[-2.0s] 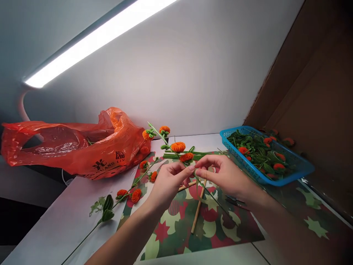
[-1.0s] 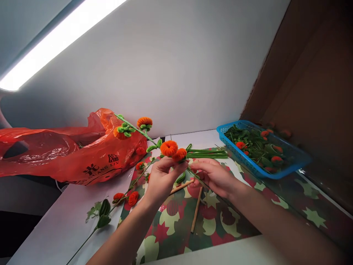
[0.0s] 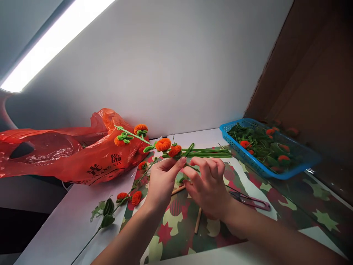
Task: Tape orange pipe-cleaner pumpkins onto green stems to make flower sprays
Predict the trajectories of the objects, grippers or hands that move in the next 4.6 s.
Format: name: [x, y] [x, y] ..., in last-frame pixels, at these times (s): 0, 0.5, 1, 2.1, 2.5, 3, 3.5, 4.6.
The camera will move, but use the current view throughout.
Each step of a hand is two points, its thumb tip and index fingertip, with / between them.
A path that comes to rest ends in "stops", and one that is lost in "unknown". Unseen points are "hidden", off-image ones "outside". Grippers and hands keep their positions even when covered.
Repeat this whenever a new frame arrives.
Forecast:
orange pipe-cleaner pumpkin spray on green stem: [164, 152] [162, 154] [159, 155] [166, 148] [160, 148] [159, 147] [156, 151] [147, 148]
strip of green floral tape: hidden hidden hidden [186, 176] [193, 178] [203, 182] [199, 165] [204, 165]
left hand: [187, 159]/[183, 171] [186, 158]/[187, 164] [185, 160]/[187, 160] [183, 158]/[183, 167] [180, 157]/[180, 160] [181, 158]/[182, 158] [179, 162]/[180, 161] [181, 166]/[181, 168]
right hand: [190, 179]/[184, 172] [193, 168]/[185, 170] [194, 160]/[192, 162] [199, 167]/[190, 166] [193, 167]/[183, 167] [193, 170]/[188, 170] [189, 165]/[187, 171] [190, 169]/[187, 175]

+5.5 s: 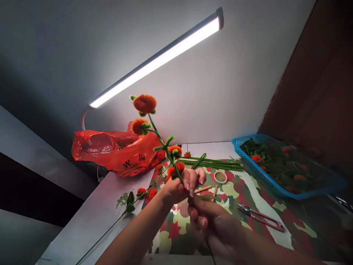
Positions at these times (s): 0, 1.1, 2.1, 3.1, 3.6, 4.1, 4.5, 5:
orange pipe-cleaner pumpkin spray on green stem: [169, 156] [175, 155] [179, 153] [183, 153] [185, 150] [191, 148] [190, 149] [187, 150]
strip of green floral tape: hidden [210, 181] [216, 181] [210, 178] [218, 179] [217, 177] [217, 180] [215, 183]
right hand: [191, 200]/[191, 211] [204, 175]/[201, 177] [203, 172]/[203, 177] [208, 170]/[204, 170] [202, 167]/[202, 175] [210, 166]/[209, 167] [211, 166]/[210, 167] [204, 168]/[205, 174]

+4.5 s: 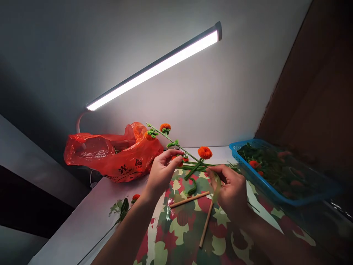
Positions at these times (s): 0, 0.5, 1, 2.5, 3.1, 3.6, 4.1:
strip of green floral tape: [216, 186] [214, 189] [217, 189] [214, 186] [214, 181] [214, 177] [221, 185]
left hand: [182, 156]/[184, 154] [181, 159]/[183, 159] [190, 164]/[184, 158] [189, 160]/[187, 161] [188, 162]/[187, 167] [198, 169]/[202, 165] [197, 166]/[200, 168]
right hand: [209, 171]/[208, 173] [202, 174]/[203, 180] [205, 172]/[205, 176] [198, 175]/[197, 183] [197, 185]/[199, 192] [200, 172]/[198, 175] [201, 174]/[196, 176]

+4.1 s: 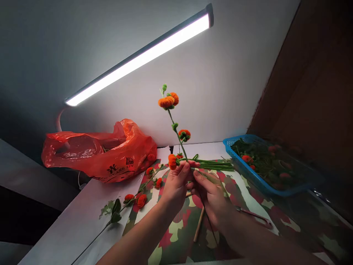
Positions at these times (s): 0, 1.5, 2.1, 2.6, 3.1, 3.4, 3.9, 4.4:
orange pipe-cleaner pumpkin spray on green stem: [185, 154] [184, 155] [176, 154] [185, 153] [177, 153] [183, 152] [177, 154] [181, 152]
strip of green floral tape: [214, 181] hidden [197, 180] [199, 180] [202, 180] hidden hidden hidden
left hand: [190, 163]/[193, 165] [190, 167]/[191, 172] [191, 165]/[193, 164] [190, 163]/[194, 166] [191, 163]/[193, 162] [189, 163]/[192, 165] [191, 163]/[195, 165] [189, 162]/[197, 166]
right hand: [194, 171]/[189, 173] [191, 178]/[190, 183] [197, 176]/[189, 172] [193, 171]/[194, 178] [193, 171]/[195, 178] [194, 173]/[193, 178] [190, 173]/[191, 179] [192, 175]/[191, 179]

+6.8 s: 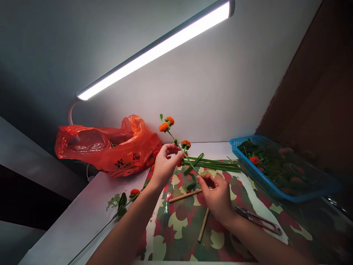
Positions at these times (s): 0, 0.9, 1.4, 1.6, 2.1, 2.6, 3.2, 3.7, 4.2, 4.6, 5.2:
orange pipe-cleaner pumpkin spray on green stem: [185, 155] [189, 153] [190, 152] [190, 154] [189, 153] [185, 155] [179, 156] [180, 157] [180, 155] [178, 157] [176, 159]
strip of green floral tape: hidden [201, 180] [200, 180] [198, 181] [200, 180] [199, 180] [198, 185] [198, 185] [201, 184] [199, 185] [201, 188]
left hand: [182, 152]/[178, 148] [179, 155]/[186, 153] [192, 158]/[192, 160] [192, 158]/[192, 162] [192, 160]/[193, 157] [182, 154]/[182, 150] [179, 151]/[182, 150] [181, 151]/[182, 152] [175, 147]/[183, 153] [180, 152]/[183, 154] [175, 156]/[177, 156]
right hand: [199, 177]/[199, 183] [198, 173]/[200, 178] [197, 174]/[199, 177] [196, 176]/[197, 179] [198, 173]/[199, 176] [200, 177]/[198, 177] [193, 176]/[196, 181] [193, 177]/[196, 181] [195, 177]/[197, 180] [194, 177]/[197, 181] [193, 182]/[197, 185]

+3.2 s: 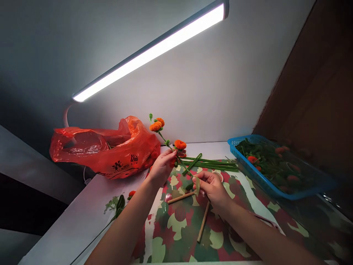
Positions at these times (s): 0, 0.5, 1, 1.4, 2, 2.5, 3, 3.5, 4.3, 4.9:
orange pipe-cleaner pumpkin spray on green stem: [178, 157] [178, 158] [178, 156] [177, 158] [174, 159] [177, 156] [176, 158] [176, 157] [184, 152] [187, 154]
strip of green floral tape: [197, 185] [196, 185] [199, 184] [198, 185] [199, 188] [200, 190] [198, 190] [197, 189] [202, 181] hidden
left hand: [177, 151]/[180, 151] [179, 152]/[180, 152] [173, 148]/[182, 153] [179, 152]/[181, 154] [173, 156]/[175, 157] [176, 154]/[179, 154] [176, 151]/[179, 154] [175, 152]/[176, 154] [193, 165]/[193, 166] [194, 164]/[196, 166]
right hand: [192, 176]/[194, 181] [191, 178]/[194, 181] [193, 177]/[196, 181] [192, 177]/[195, 181] [191, 182]/[195, 185] [194, 182]/[196, 186] [191, 181]/[196, 186] [191, 180]/[196, 185] [198, 172]/[198, 178] [199, 176]/[198, 176]

